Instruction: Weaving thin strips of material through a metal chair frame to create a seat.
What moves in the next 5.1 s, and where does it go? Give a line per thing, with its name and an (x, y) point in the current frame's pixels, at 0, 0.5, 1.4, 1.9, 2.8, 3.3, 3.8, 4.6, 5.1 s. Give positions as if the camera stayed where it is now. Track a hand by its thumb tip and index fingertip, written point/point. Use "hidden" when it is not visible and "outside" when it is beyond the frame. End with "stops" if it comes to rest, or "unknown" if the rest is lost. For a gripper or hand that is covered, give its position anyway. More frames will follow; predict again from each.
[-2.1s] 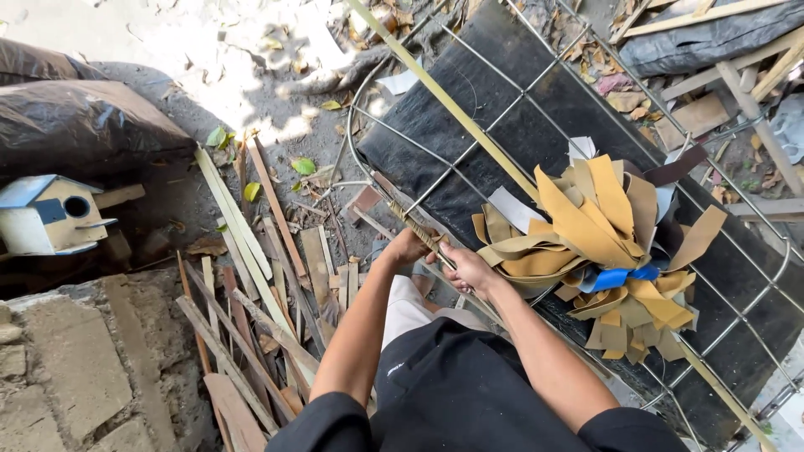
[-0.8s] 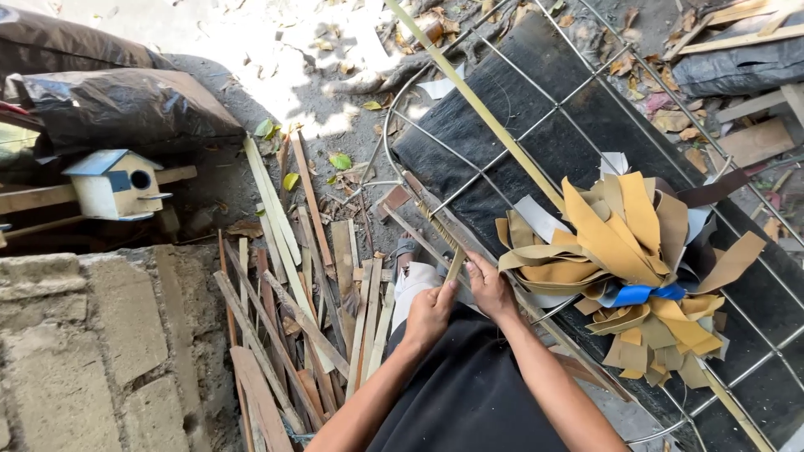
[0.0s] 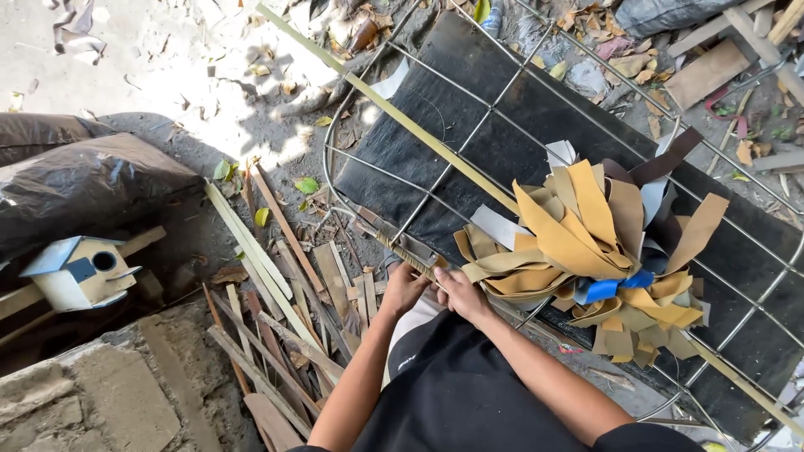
tan leather strip: hidden hidden hidden hidden hidden hidden hidden (464, 245) (617, 226)
left hand: (438, 272)/(429, 273) (418, 270)/(415, 275) (436, 286)/(440, 300) (429, 291)/(431, 304) (438, 271)/(440, 294) (440, 282)/(442, 295) (438, 284)/(426, 292) (477, 253)/(475, 265) (617, 226)/(646, 207)
right hand: (436, 268)/(433, 290) (438, 279)/(440, 288) (440, 290)/(425, 273) (446, 277)/(437, 272) (446, 295)/(437, 283) (445, 292)/(435, 275) (437, 267)/(435, 291) (455, 279)/(451, 290) (451, 284)/(446, 294)

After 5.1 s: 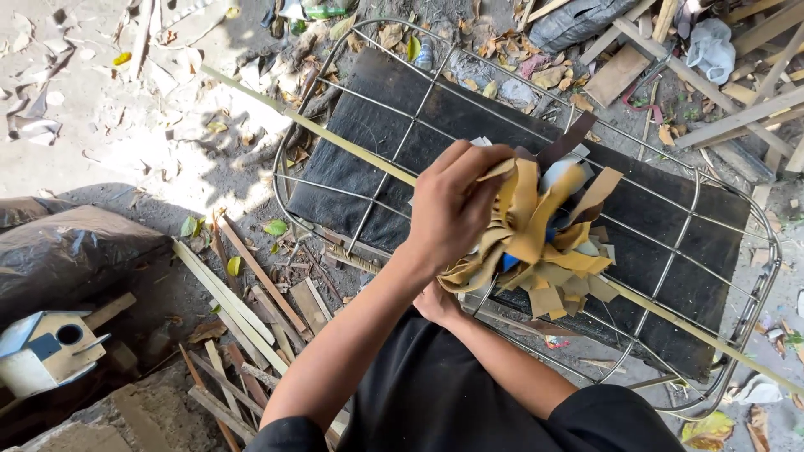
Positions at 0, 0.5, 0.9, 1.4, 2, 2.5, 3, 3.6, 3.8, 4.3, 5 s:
tan leather strip: (499, 171) (494, 66) (380, 203) (368, 324) (404, 295) (399, 283) (396, 271) (412, 276) (408, 278) (417, 274) (394, 303)
left hand: (501, 172)/(513, 150) (453, 45)/(446, 66) (359, 234)/(357, 233) (372, 328)/(369, 330) (404, 301)/(409, 318) (398, 277)/(394, 286) (386, 285)/(382, 286) (394, 287)/(400, 297) (405, 284)/(395, 270) (423, 288)/(416, 287) (385, 290)/(362, 277)
right hand: (414, 281)/(411, 291) (402, 279)/(411, 290) (408, 281)/(412, 296) (420, 292)/(411, 284) (409, 289)/(405, 292) (413, 294)/(413, 301) (410, 290)/(409, 300) (415, 286)/(415, 301) (414, 287)/(411, 295) (414, 291)/(410, 298) (414, 290)/(402, 277)

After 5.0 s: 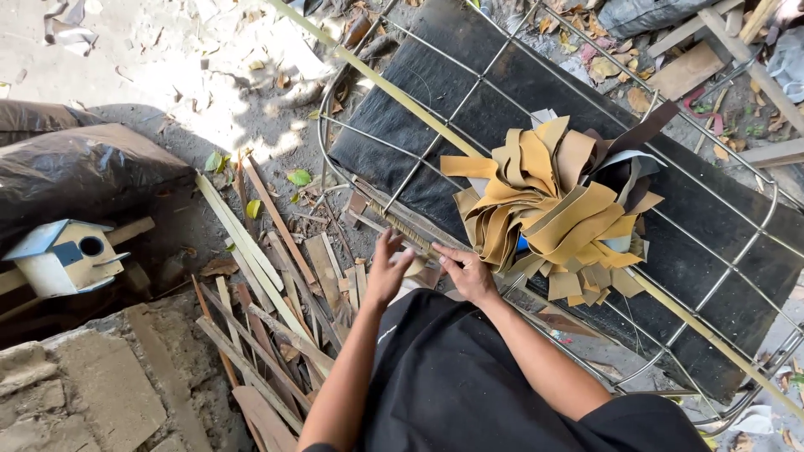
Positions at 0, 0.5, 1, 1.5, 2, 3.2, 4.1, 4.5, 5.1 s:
tan leather strip: (418, 266) (430, 260) (445, 294) (435, 238) (447, 249) (455, 246) (437, 282) (446, 278) (456, 253)
left hand: (414, 252)/(389, 235) (429, 267)/(427, 286) (442, 263)/(433, 276) (430, 255)/(426, 255) (447, 262)/(448, 291) (432, 258)/(430, 251) (429, 296)/(427, 331) (460, 254)/(458, 260) (461, 261)/(453, 249)
right hand: (441, 257)/(431, 242) (440, 254)/(432, 249) (434, 237)/(435, 269) (442, 249)/(443, 268) (446, 258)/(448, 272) (450, 251)/(455, 275) (455, 261)/(449, 271) (452, 244)/(450, 272) (462, 273)/(456, 279)

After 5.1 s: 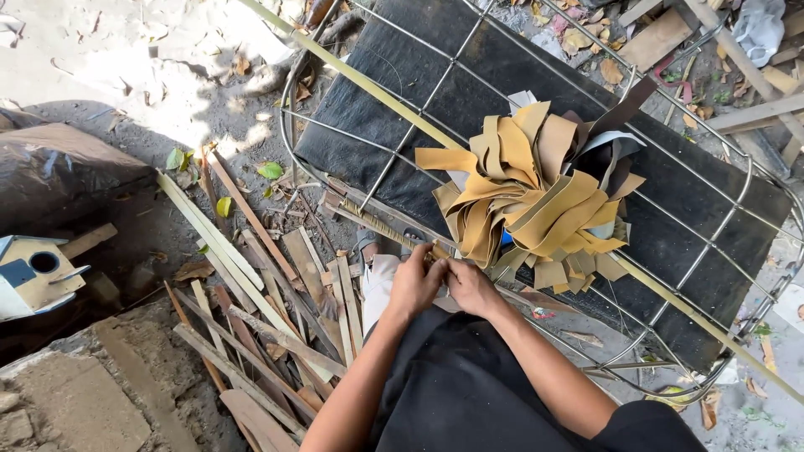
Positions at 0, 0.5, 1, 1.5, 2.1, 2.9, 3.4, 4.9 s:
tan leather strip: (437, 254) (421, 281) (428, 260) (438, 252) (430, 325) (440, 308) (459, 301) (431, 274)
left hand: (443, 262)/(435, 249) (415, 295)/(418, 332) (436, 255)/(441, 249) (410, 265)/(420, 262) (437, 268)/(431, 278) (435, 268)/(442, 274) (443, 267)/(455, 262) (436, 297)/(446, 306)
right hand: (445, 275)/(440, 281) (436, 267)/(427, 263) (433, 243)/(435, 277) (429, 264)/(426, 255) (476, 313)/(479, 302) (467, 290)/(475, 296) (476, 289)/(484, 297) (460, 277)/(446, 264)

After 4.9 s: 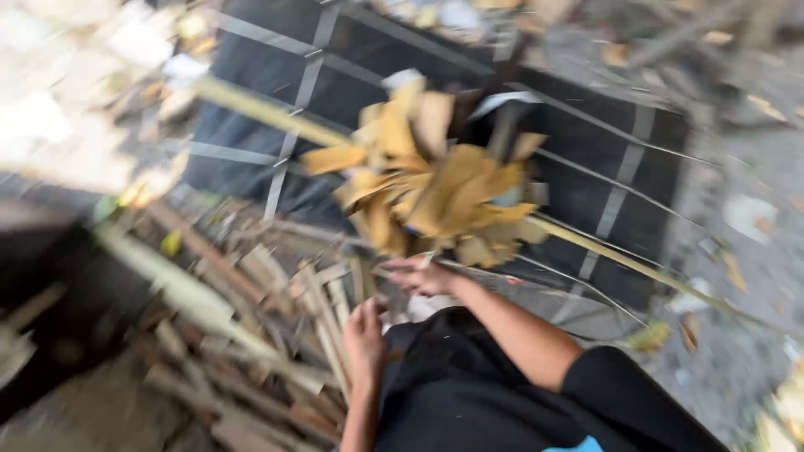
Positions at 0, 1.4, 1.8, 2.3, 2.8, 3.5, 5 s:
tan leather strip: (363, 282) (369, 259) (371, 282) (376, 265) (381, 264) (378, 287) (377, 275)
left hand: (371, 305)/(386, 310) (376, 265)/(362, 252) (379, 294)/(397, 321) (386, 256)/(388, 270) (375, 270)/(366, 256) (378, 309)/(393, 331) (384, 285)/(392, 299)

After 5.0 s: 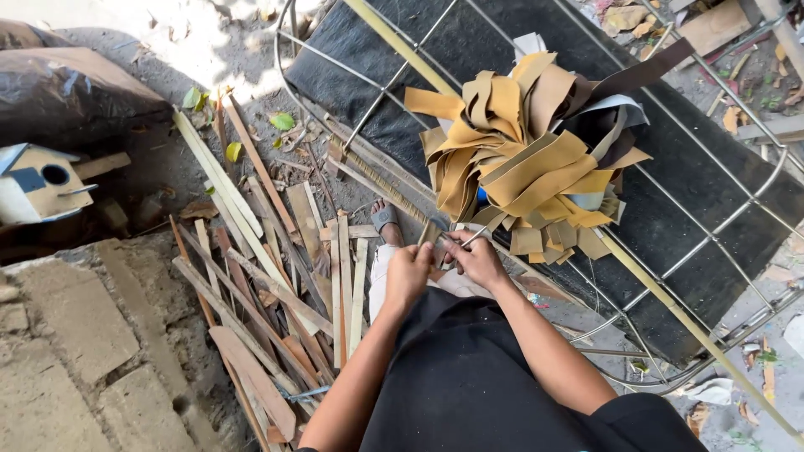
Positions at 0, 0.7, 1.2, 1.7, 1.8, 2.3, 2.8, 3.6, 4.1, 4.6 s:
tan leather strip: (428, 235) (434, 242) (437, 225) (432, 225) (433, 226) (436, 242) (436, 230) (429, 221) (405, 215) (404, 221)
left hand: (432, 246)/(433, 263) (435, 251)/(432, 262) (414, 229)/(415, 222) (439, 227)/(426, 234) (439, 229)/(421, 229) (438, 252)/(442, 267) (440, 238)/(429, 238) (432, 223)/(439, 221) (402, 209)/(402, 221) (414, 220)/(412, 232)
right hand: (443, 243)/(441, 237) (440, 242)/(441, 245) (438, 236)/(442, 252) (446, 244)/(440, 222) (448, 245)/(443, 230) (446, 238)/(444, 244) (446, 222)/(442, 245) (453, 248)/(457, 244) (421, 233)/(426, 229) (416, 236)/(423, 229)

